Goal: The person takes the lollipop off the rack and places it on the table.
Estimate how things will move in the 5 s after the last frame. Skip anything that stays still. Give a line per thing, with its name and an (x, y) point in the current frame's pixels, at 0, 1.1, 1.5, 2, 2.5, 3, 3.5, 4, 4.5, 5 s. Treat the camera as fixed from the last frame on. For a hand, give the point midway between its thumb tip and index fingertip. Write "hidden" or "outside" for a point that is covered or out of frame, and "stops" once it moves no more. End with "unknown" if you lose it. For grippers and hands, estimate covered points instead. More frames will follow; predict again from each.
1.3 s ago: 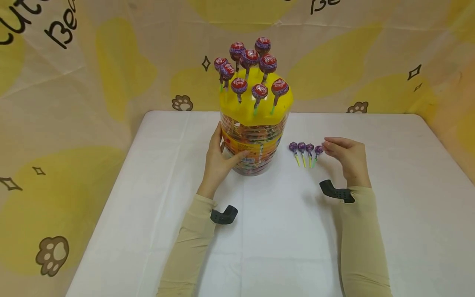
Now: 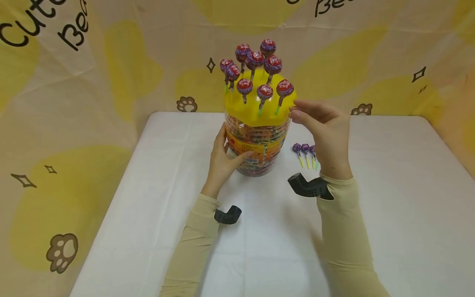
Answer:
purple lollipop with green stick: (284, 91) (288, 83) (307, 83) (333, 108) (342, 124) (341, 137) (337, 150) (334, 153) stops
right hand: (293, 106) (280, 98) (296, 98) (321, 121) (333, 136) (334, 147) (331, 158) stops

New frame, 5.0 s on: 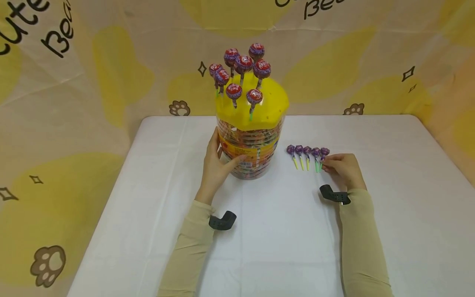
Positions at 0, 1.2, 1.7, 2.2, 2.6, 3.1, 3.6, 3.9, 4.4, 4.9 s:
purple lollipop with green stick: (254, 99) (254, 99) (254, 99) (254, 99) (254, 99) (254, 99) (253, 99) (256, 97) (265, 91) (279, 98)
right hand: (322, 161) (326, 154) (317, 135) (292, 117) (268, 110) (250, 110) (250, 109) (250, 106) (256, 103) (268, 109)

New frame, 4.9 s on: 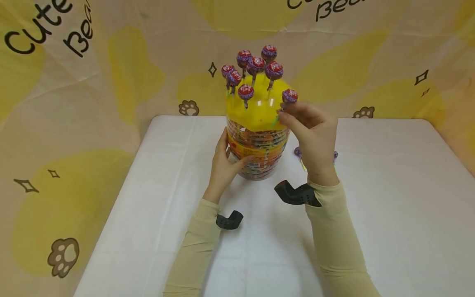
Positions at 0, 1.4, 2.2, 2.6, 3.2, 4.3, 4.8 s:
purple lollipop with green stick: (289, 99) (349, 138) (344, 157) stops
right hand: (279, 110) (341, 145) (341, 163) (340, 163) (339, 163) (342, 164) (348, 154)

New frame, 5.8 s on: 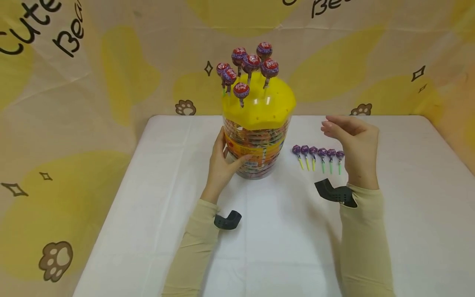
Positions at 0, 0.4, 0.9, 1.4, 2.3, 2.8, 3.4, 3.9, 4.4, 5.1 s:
purple lollipop with yellow stick: (269, 71) (269, 71) (269, 71) (268, 71) (277, 61) (286, 71) (302, 100) (304, 126) (306, 149) (304, 173)
right hand: (325, 119) (296, 101) (271, 89) (261, 84) (267, 78) (274, 87) (290, 114) (297, 139) (302, 160) (305, 182)

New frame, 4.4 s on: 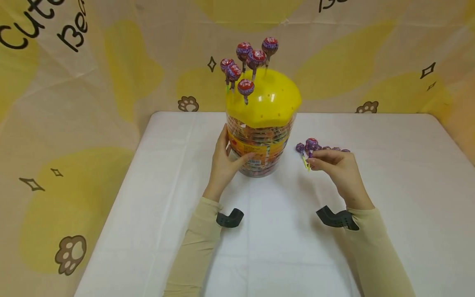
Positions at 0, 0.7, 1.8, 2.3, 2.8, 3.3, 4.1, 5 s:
purple lollipop with yellow stick: (311, 147) (307, 171) stops
right hand: (306, 158) (308, 180) (310, 183) (311, 164) (304, 130) (302, 103) (283, 71) (262, 66)

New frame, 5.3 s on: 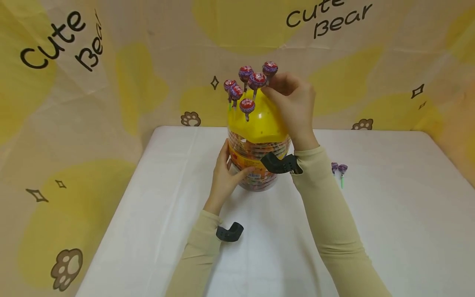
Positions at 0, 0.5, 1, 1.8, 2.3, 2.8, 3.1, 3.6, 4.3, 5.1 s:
purple lollipop with yellow stick: (269, 70) (289, 65) (315, 96) (313, 151) (313, 182) (314, 186) (313, 186) (314, 186) (313, 185) hidden
right hand: (263, 83) (275, 78) (301, 106) (309, 162) (314, 191) (315, 195) (315, 196) (317, 195) (312, 137) (261, 93)

